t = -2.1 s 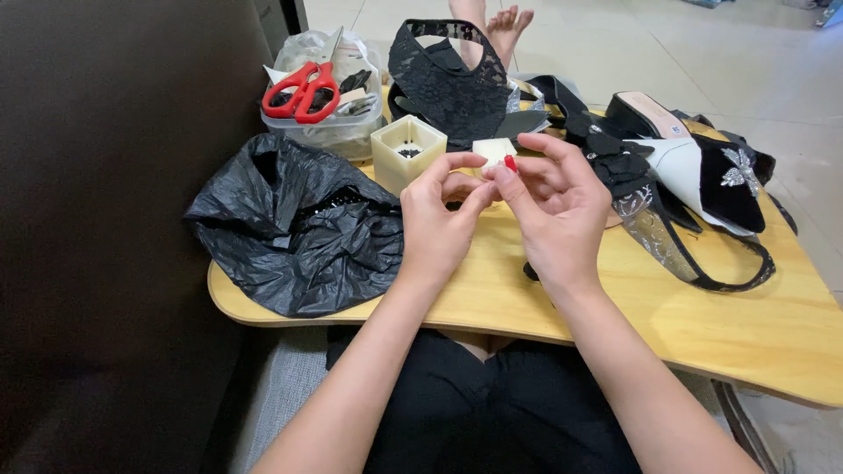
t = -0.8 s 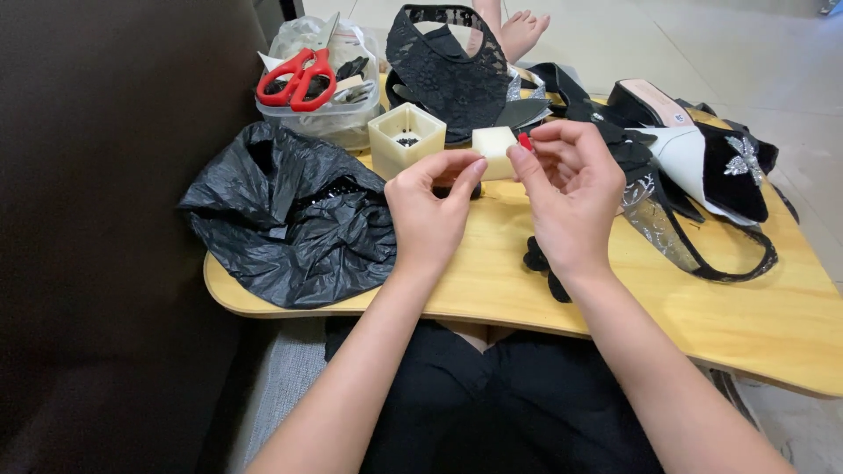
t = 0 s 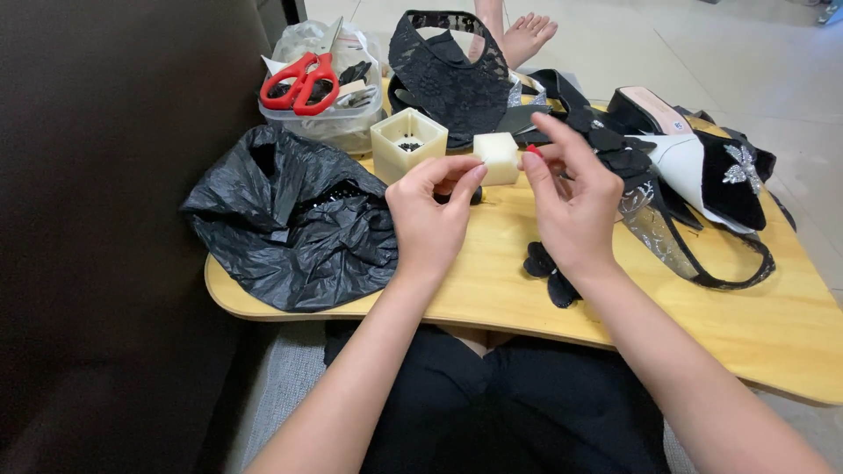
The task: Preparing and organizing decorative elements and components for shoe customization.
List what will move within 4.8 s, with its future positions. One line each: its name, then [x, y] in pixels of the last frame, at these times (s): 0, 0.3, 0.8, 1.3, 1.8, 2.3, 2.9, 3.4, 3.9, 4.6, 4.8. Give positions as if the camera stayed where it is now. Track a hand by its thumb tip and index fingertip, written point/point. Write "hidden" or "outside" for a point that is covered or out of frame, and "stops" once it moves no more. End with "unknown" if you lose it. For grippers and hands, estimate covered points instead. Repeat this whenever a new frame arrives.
red-capped needle threader: [535, 154] [523, 160] [522, 160] [521, 161] [520, 161] [523, 161] [520, 161] [510, 169] [503, 174] stops
right hand: [529, 152]/[533, 118] [516, 161]/[507, 136] [519, 160]/[507, 135] [517, 162]/[506, 136] [517, 162]/[507, 133] [521, 160]/[507, 131] [517, 162]/[509, 134] [511, 172]/[500, 142] [508, 173]/[489, 150] stops

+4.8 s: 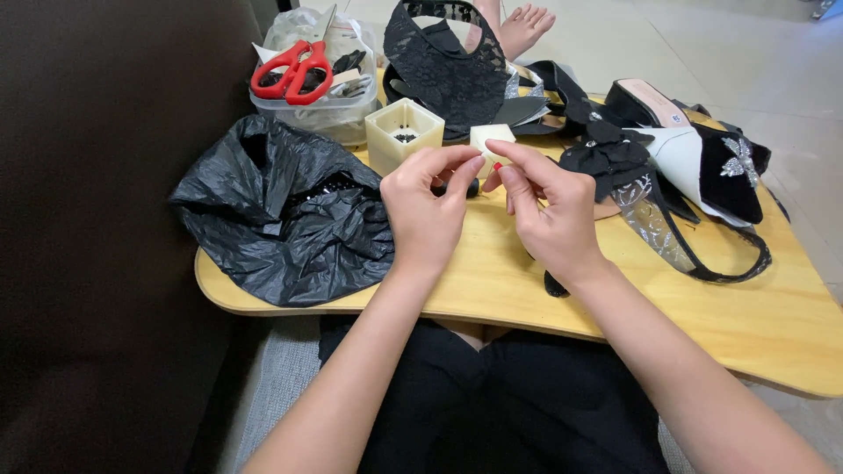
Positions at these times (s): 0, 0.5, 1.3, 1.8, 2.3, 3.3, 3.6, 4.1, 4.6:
red-capped needle threader: [498, 167] [494, 170] [494, 171] [509, 165] [510, 165] [527, 156] [532, 153] [529, 154] [505, 172]
left hand: [485, 158]/[480, 152] [485, 157]/[460, 123] [454, 138]/[460, 141] [416, 131]/[420, 133] [419, 138]/[425, 136] [423, 139]/[430, 140] [432, 142]/[438, 145] [490, 180]/[476, 175] [477, 184]/[444, 134]
right hand: [511, 165]/[487, 141] [508, 167]/[491, 130] [500, 171]/[490, 130] [509, 164]/[497, 157] [510, 166]/[496, 157] [523, 158]/[514, 153] [532, 153]/[522, 142] [524, 156]/[518, 136] [516, 168]/[511, 130]

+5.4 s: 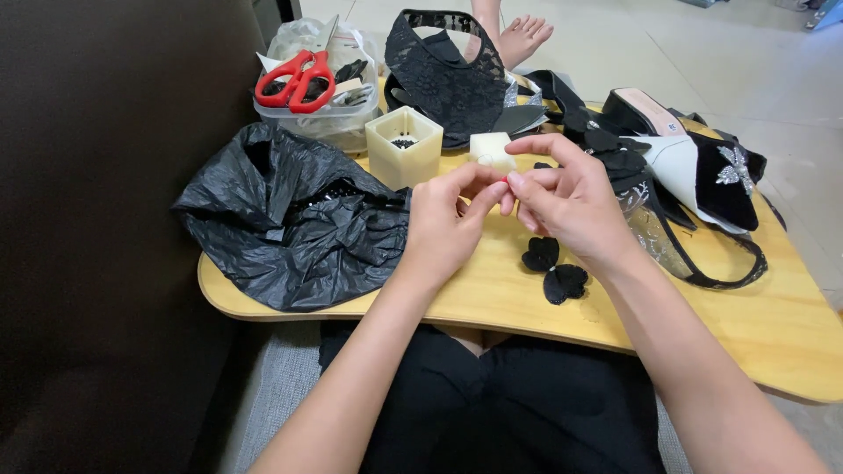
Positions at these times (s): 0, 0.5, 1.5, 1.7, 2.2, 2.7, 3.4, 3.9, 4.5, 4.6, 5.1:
red-capped needle threader: hidden hidden [565, 176] [574, 174] hidden hidden hidden [631, 227] [630, 137] [607, 125] [519, 78]
left hand: [498, 186]/[507, 183] [475, 174]/[477, 181] [442, 162]/[447, 169] [437, 161]/[441, 164] [424, 149]/[427, 154] [421, 152]/[428, 158] [430, 162]/[428, 174] [423, 163]/[418, 172] [419, 163]/[414, 170] [416, 162]/[416, 172] [417, 164]/[415, 176]
right hand: [512, 178]/[508, 145] [514, 185]/[510, 153] [574, 172]/[575, 156] [581, 172]/[584, 156] [588, 174]/[590, 157] [587, 180]/[589, 167] [602, 168]/[588, 173] [640, 149]/[626, 157] [648, 94]/[637, 94] [619, 98]/[614, 100] [517, 90]/[535, 95]

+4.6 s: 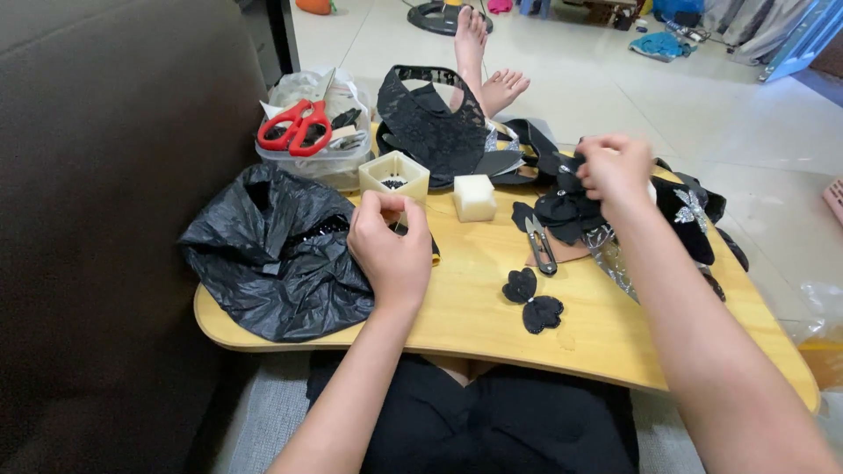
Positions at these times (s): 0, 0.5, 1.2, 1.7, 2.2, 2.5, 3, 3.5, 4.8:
red-capped needle threader: [578, 169] [499, 126] [367, 117] stops
left hand: [406, 202]/[406, 211] [406, 204]/[404, 215] [413, 207]/[406, 213] [414, 207]/[409, 213] [435, 205]/[432, 214] [451, 211]/[444, 220] [452, 214]/[449, 219] [450, 206]/[446, 205] [440, 235]/[446, 234]
right hand: [589, 144]/[585, 146] [499, 136]/[515, 140] [374, 86]/[369, 107] [410, 96]/[412, 113] [463, 180]/[441, 166] [457, 218]/[441, 196] [456, 215]/[449, 209] [459, 216]/[455, 215] [481, 192]/[483, 190]

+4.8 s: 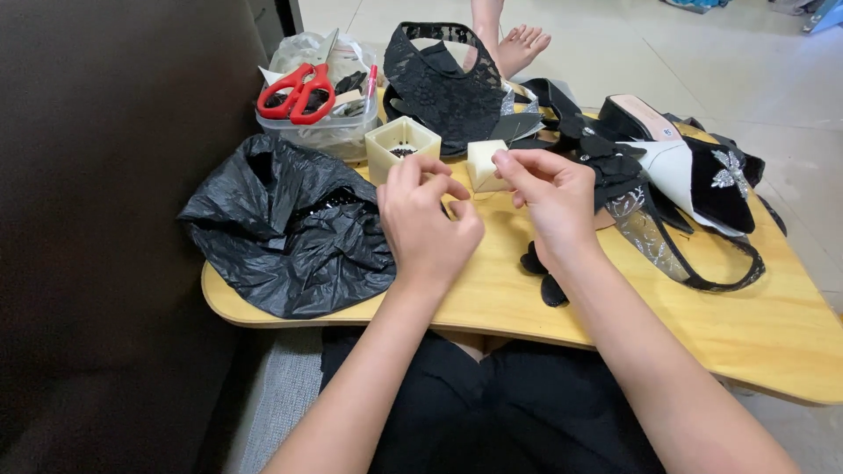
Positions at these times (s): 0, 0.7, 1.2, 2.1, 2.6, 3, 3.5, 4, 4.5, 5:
black thread spool: [433, 201] [433, 201] [433, 201] [433, 201] [526, 232] [499, 198] [498, 230] stops
black fabric butterfly: [544, 275] [544, 275] [544, 275] [544, 275] [549, 269] [514, 242] [516, 273] [516, 273] [521, 287] [501, 166]
sewing needle: hidden hidden hidden hidden hidden hidden [621, 107] [617, 118] [612, 120] [618, 126]
left hand: [454, 205]/[462, 203] [481, 184]/[469, 190] [430, 154]/[441, 169] [389, 191]/[379, 150] [533, 253]/[513, 221] [517, 184]/[486, 110] [473, 170]/[472, 167] [476, 178]/[471, 165] [506, 281]/[487, 274] [479, 164]/[472, 157]
right hand: [498, 158]/[500, 156] [492, 161]/[494, 163] [534, 136]/[534, 138] [564, 139]/[558, 146] [552, 121]/[549, 127] [514, 127]/[510, 130] [593, 119]/[614, 100] [611, 117]/[606, 122] [594, 123]/[589, 130] [603, 132]/[596, 136]

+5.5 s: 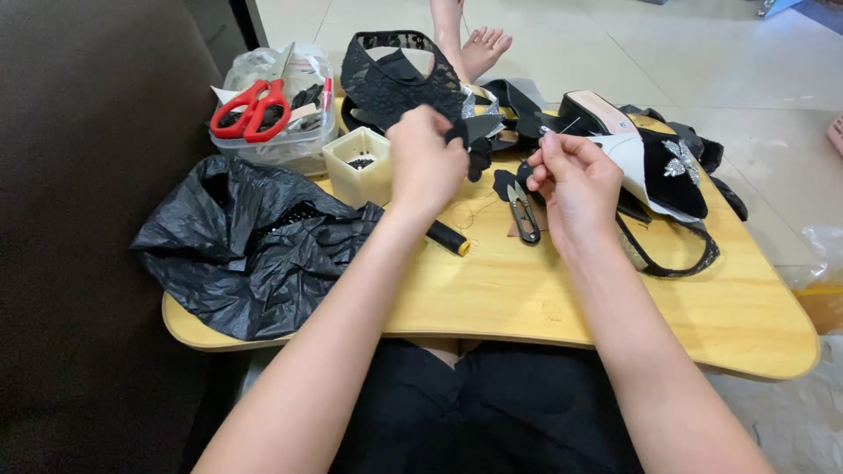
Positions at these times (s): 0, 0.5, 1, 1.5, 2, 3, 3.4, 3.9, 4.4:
black thread spool: [445, 236] [445, 236] [411, 246] [434, 255] [434, 255] [434, 255] [434, 255] [407, 243] [382, 233]
sewing needle: [565, 128] [536, 122] [560, 116] hidden hidden hidden hidden hidden hidden
left hand: [457, 142]/[447, 132] [517, 122]/[518, 140] [397, 149]/[404, 167] [303, 153]/[309, 173] [215, 157]/[220, 178] [526, 155]/[522, 183] [436, 156]/[432, 185] [419, 249]/[409, 236] [394, 226]/[384, 217]
right hand: [549, 132]/[544, 137] [524, 127]/[522, 132] [551, 119]/[546, 125] [592, 114]/[585, 119] [594, 117]/[588, 123] [527, 125]/[523, 135] [557, 132]/[553, 145] [566, 137]/[560, 142] [620, 132]/[618, 140]

